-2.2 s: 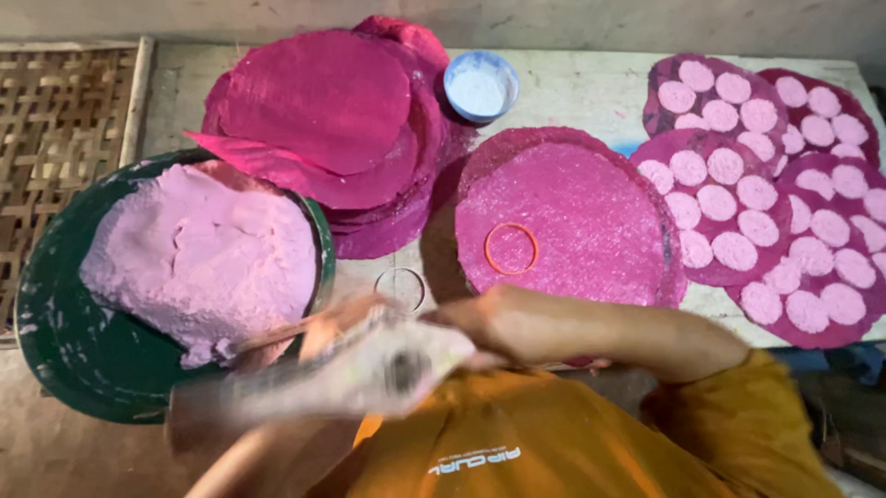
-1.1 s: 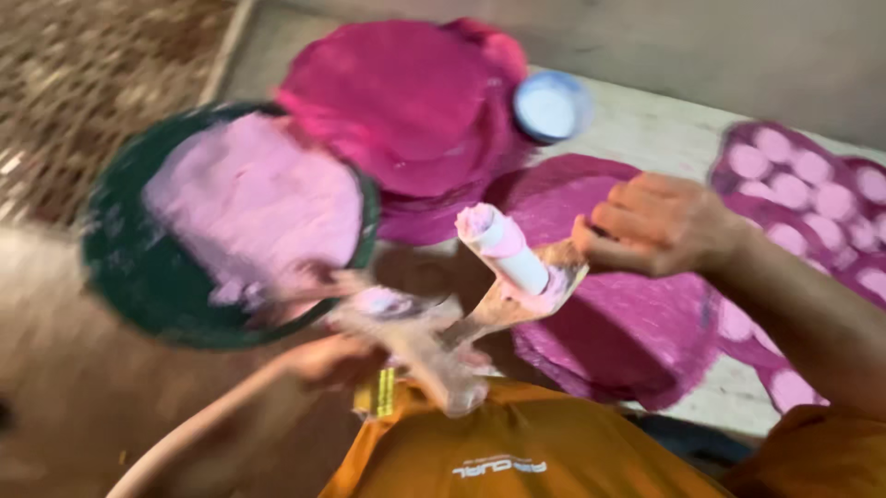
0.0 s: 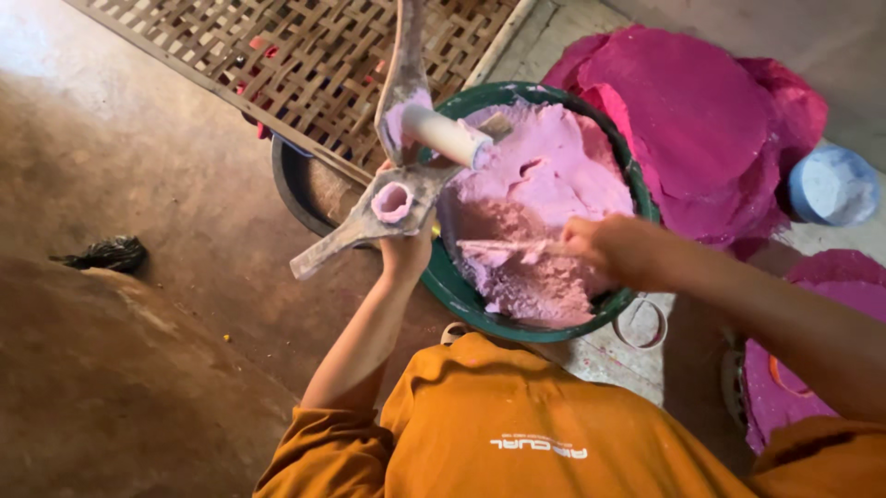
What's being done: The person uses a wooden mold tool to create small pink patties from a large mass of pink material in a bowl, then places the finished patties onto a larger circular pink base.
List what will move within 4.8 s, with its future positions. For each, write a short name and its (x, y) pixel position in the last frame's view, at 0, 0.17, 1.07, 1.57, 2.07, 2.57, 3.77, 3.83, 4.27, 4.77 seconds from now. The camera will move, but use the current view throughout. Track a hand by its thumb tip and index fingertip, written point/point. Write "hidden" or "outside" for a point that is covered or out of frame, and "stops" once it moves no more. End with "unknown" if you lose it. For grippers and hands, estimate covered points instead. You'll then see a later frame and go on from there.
wooden press mold with brass barrel: (390, 206) (391, 205) (394, 200) (471, 251) (454, 229) (464, 225) (473, 173) (474, 152) (624, 293) (746, 411)
wooden plunger with handles: (413, 113) (413, 114) (417, 114) (584, 190) (539, 167) (561, 159) (530, 82) (515, 76) (826, 273) outside
thin wooden spatula: (533, 248) (542, 205) (585, 245) (698, 214) (767, 263) (778, 268) (547, 245) (544, 259) (540, 277) (537, 296)
left hand: (435, 197)/(405, 160) (437, 195)/(405, 160) (434, 195)/(406, 159) (517, 244)/(525, 192) (505, 239)/(501, 193) (519, 232)/(524, 181) (500, 169)/(484, 102) (481, 159)/(453, 90) (598, 328)/(617, 310) (791, 477)/(774, 437)
right hand: (574, 254)/(570, 246) (573, 223)/(574, 206) (561, 263)/(531, 249) (656, 240)/(645, 229) (695, 279)/(672, 261) (710, 276)/(685, 258) (559, 265)/(561, 237) (557, 280)/(553, 253) (753, 312)/(816, 229) outside

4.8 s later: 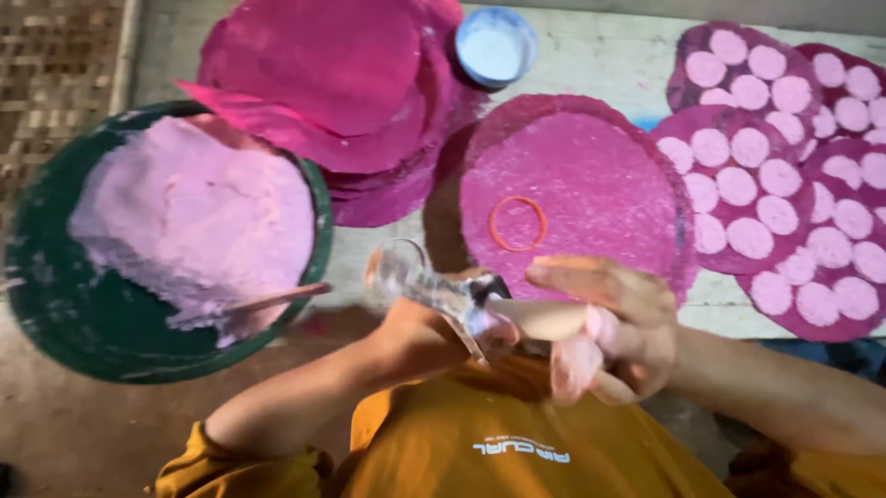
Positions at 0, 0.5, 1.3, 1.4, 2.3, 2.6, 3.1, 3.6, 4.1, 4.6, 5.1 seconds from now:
wooden press mold with brass barrel: (450, 302) (532, 192) (507, 193) (509, 200) (523, 193) (527, 186) (564, 165) (671, 199) (695, 216) (708, 215) (727, 221)
wooden plunger with handles: (574, 346) (617, 185) (540, 170) (546, 179) (560, 175) (561, 167) (614, 156) (726, 201) (745, 231) (759, 233) (778, 237)
orange plastic ring: (518, 224) (518, 224) (518, 224) (518, 224) (518, 224) (518, 224) (518, 224) (521, 209) (526, 211) (521, 214) (530, 152)
left hand: (503, 339)/(486, 307) (570, 258)/(588, 198) (423, 126)/(442, 124) (432, 134)/(449, 132) (455, 124)/(473, 123) (457, 107)/(478, 111) (480, 208)/(485, 195) (497, 243)/(520, 241) (509, 228)/(511, 224) (529, 245)/(522, 167) (499, 167)/(470, 106)
right hand: (568, 353)/(567, 303) (688, 224)/(596, 217) (590, 188)/(591, 241) (591, 193)/(598, 248) (595, 194)/(601, 238) (595, 188)/(601, 232) (645, 226)/(601, 245) (717, 270)/(651, 239) (732, 291)/(670, 253) (737, 294)/(678, 259) (749, 300)/(693, 260)

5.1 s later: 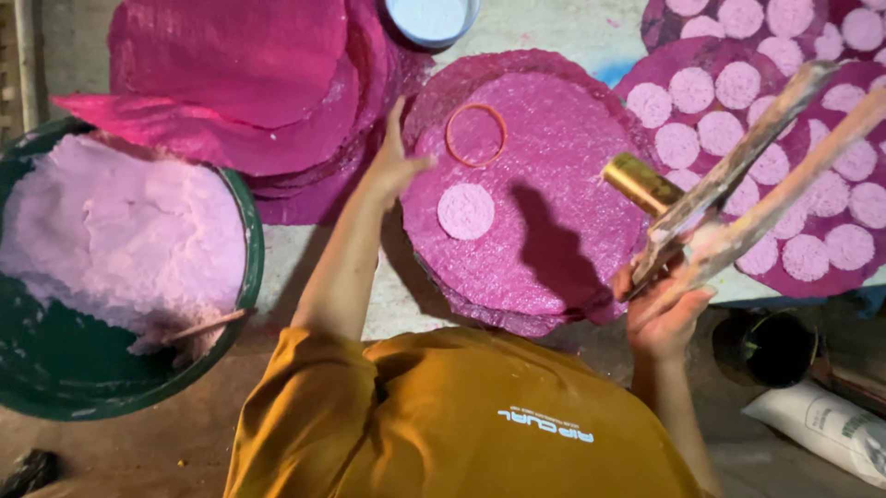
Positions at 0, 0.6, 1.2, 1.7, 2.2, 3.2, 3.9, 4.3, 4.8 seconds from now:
wooden press mold with brass barrel: (696, 203) (688, 198) (665, 199) (481, 193) (457, 201) (441, 161) (370, 480) (184, 389) outside
wooden plunger with handles: (755, 221) (745, 220) (721, 213) (518, 159) (482, 174) (513, 139) outside (186, 338) outside
orange plastic ring: (475, 134) (449, 162) (466, 197) (434, 213) stops
left hand: (441, 157)/(399, 89) (453, 194)/(455, 184) (444, 197)/(445, 167) (395, 81)/(423, 95) (380, 115)/(394, 133) (482, 219)/(485, 188) (353, 491)/(359, 430) (145, 439)/(202, 406) (14, 351)/outside
right hand: (718, 298)/(662, 247) (719, 292)/(654, 243) (693, 293)/(637, 240) (565, 182)/(562, 235) (521, 185)/(541, 221) (575, 223)/(579, 198) outside/(528, 454) (178, 250)/(136, 254) (250, 307)/(243, 301)

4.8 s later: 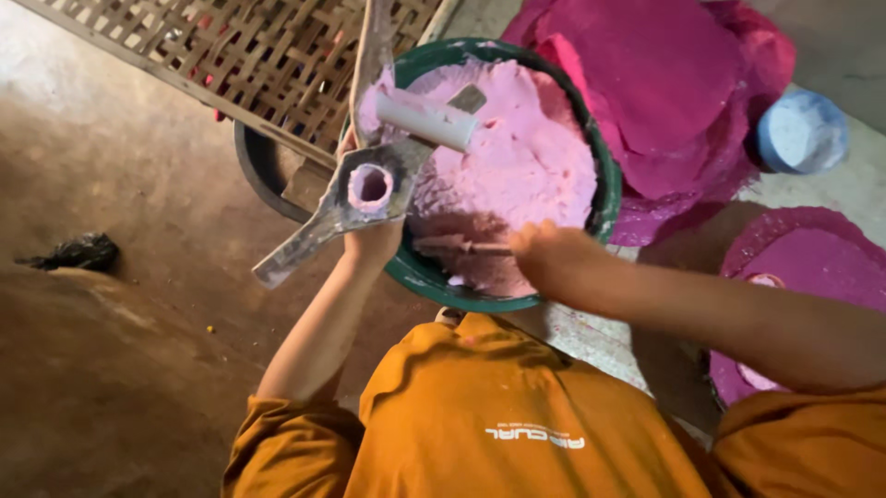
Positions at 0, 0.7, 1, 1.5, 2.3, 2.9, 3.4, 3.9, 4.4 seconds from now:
wooden press mold with brass barrel: (367, 191) (343, 178) (385, 173) (443, 235) (432, 177) (428, 155) (426, 215) (444, 213) (404, 149)
wooden plunger with handles: (385, 100) (345, 85) (406, 80) (531, 182) (475, 73) (475, 64) (513, 146) (523, 144) (445, 49)
thin wooden spatula: (485, 248) (523, 249) (600, 235) (632, 248) (543, 174) (538, 228) (635, 241) (619, 233) (500, 225)
left hand: (402, 175)/(386, 154) (385, 157)/(348, 124) (418, 157)/(395, 127) (479, 239)/(490, 195) (454, 160)/(426, 104) (462, 168)/(440, 89) (448, 195)/(470, 161) (484, 196)/(477, 152) (440, 155)/(428, 115)
right hand: (534, 261)/(532, 253) (480, 262)/(449, 236) (596, 245)/(558, 225) (555, 264)/(543, 240) (562, 214)/(542, 160) (554, 245)/(547, 210) (554, 253)/(538, 225) (535, 237)/(527, 216) (525, 242)/(521, 217)

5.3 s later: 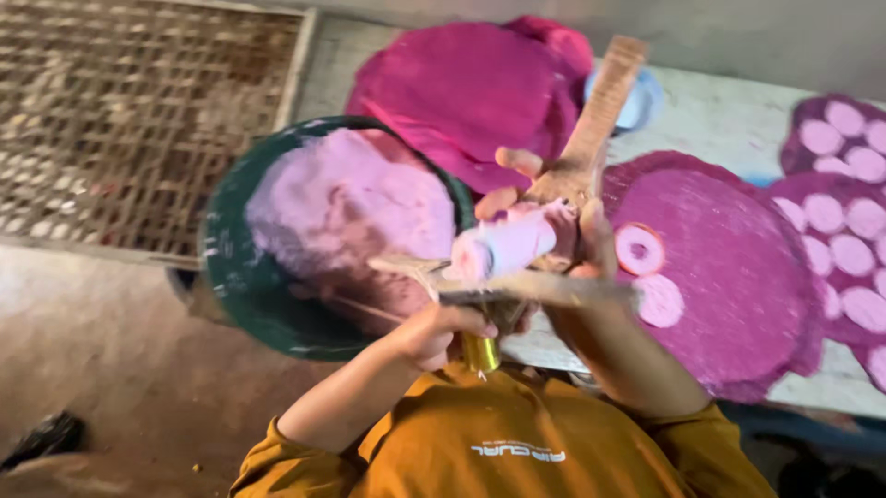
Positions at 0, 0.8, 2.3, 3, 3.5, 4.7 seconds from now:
wooden press mold with brass barrel: (491, 293) (653, 293) (660, 249) (805, 286) (814, 293) (620, 253)
wooden plunger with handles: (561, 201) (741, 287) (714, 253) (846, 267) (853, 277) (649, 236)
round magenta mesh mat: (706, 274) (706, 274) (706, 274) (682, 274) (716, 269) (716, 269)
left hand: (484, 331)/(506, 302) (705, 336)/(708, 311) (614, 231)/(621, 223) (581, 227)/(576, 221) (592, 277)/(563, 238) (611, 266)/(599, 262)
right hand: (526, 243)/(488, 180) (798, 334)/(746, 258) (767, 291)/(717, 317) (815, 325)/(775, 337) (806, 361)/(788, 357) (658, 286)/(615, 312)

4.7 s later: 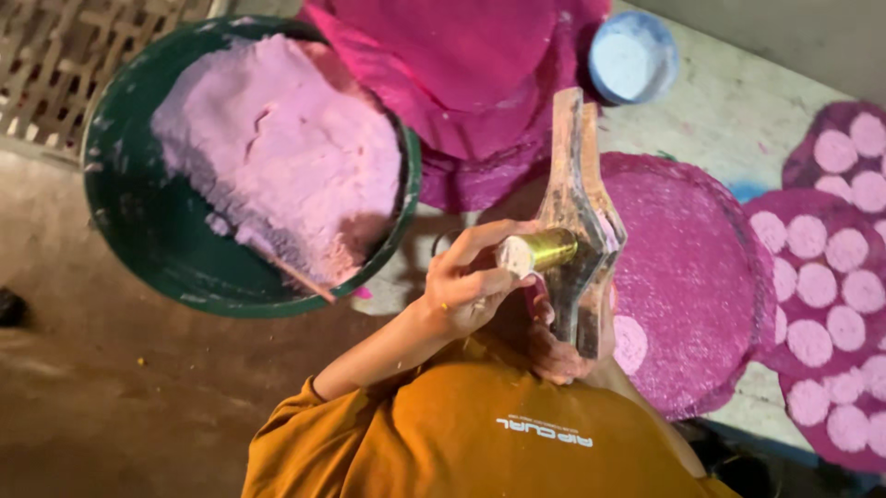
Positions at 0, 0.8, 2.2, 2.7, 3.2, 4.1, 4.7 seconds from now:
wooden press mold with brass barrel: (568, 242) (582, 225) (633, 277) (617, 229) (625, 221) (628, 221) (787, 267)
wooden plunger with handles: (605, 228) (653, 241) (704, 289) (662, 223) (666, 222) (668, 222) (851, 291)
orange plastic ring: (673, 237) (673, 237) (673, 237) (673, 237) (673, 237) (673, 237) (634, 249)
left hand: (532, 274)/(515, 270) (449, 269)/(469, 254) (612, 147)/(688, 164) (570, 108)/(589, 124) (583, 112)/(608, 127) (595, 109)/(611, 125) (571, 257)/(602, 235)
right hand: (600, 286)/(543, 309) (667, 295)/(554, 287) (741, 346)/(652, 331) (700, 260)/(678, 317) (692, 252)/(683, 297) (688, 250)/(676, 291) (855, 363)/(752, 320)

